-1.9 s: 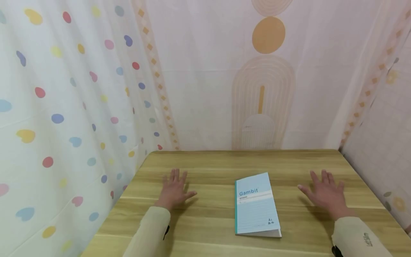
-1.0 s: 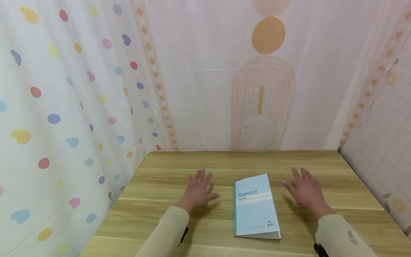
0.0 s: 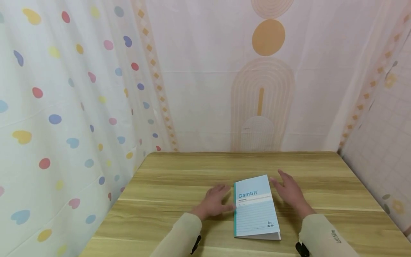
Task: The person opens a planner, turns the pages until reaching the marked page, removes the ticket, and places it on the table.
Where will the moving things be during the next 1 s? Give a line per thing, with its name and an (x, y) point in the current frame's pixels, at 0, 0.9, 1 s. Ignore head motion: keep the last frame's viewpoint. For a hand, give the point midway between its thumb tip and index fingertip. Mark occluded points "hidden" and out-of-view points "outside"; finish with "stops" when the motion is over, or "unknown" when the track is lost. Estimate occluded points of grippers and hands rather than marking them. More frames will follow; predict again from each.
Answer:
left hand: (223, 195) (226, 204) (226, 204)
right hand: (265, 173) (257, 179) (256, 179)

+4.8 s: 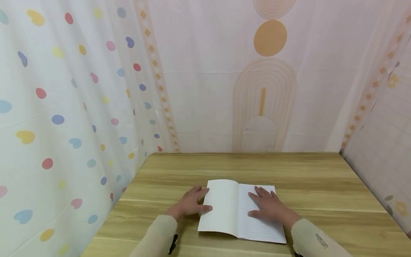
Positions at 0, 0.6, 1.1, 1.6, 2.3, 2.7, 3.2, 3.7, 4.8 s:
right hand: (239, 201) (247, 202) (259, 196) (260, 196) (261, 196) (259, 197) (260, 193) (257, 182) (233, 176)

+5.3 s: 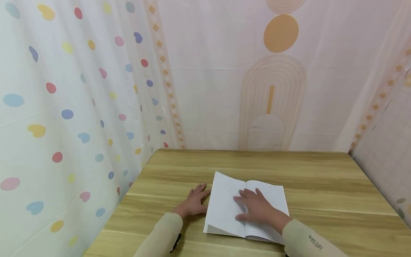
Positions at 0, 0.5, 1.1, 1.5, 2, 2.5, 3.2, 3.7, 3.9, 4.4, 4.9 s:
right hand: (225, 204) (227, 210) (259, 196) (265, 195) (265, 195) (264, 196) (265, 191) (264, 184) (262, 182) (252, 174) (235, 181)

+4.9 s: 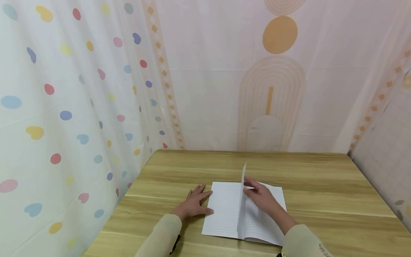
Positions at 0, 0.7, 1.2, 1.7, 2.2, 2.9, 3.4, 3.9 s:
right hand: (234, 182) (227, 212) (252, 198) (264, 195) (264, 195) (262, 196) (262, 189) (258, 182)

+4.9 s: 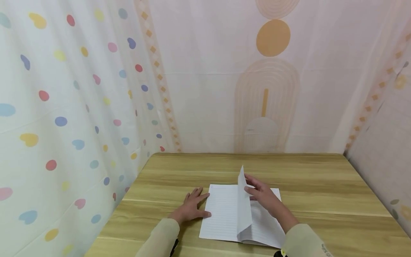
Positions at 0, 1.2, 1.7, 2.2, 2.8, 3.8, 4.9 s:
right hand: (234, 180) (227, 212) (252, 199) (261, 197) (260, 197) (253, 183) (224, 205)

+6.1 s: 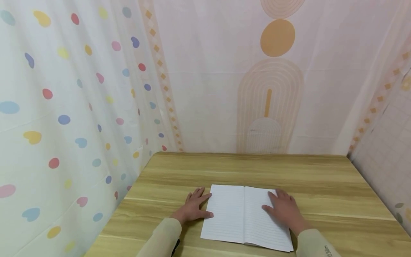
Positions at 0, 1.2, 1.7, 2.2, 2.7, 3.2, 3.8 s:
right hand: (255, 199) (262, 198) (260, 196) (260, 182) (248, 178) (232, 186) (227, 216)

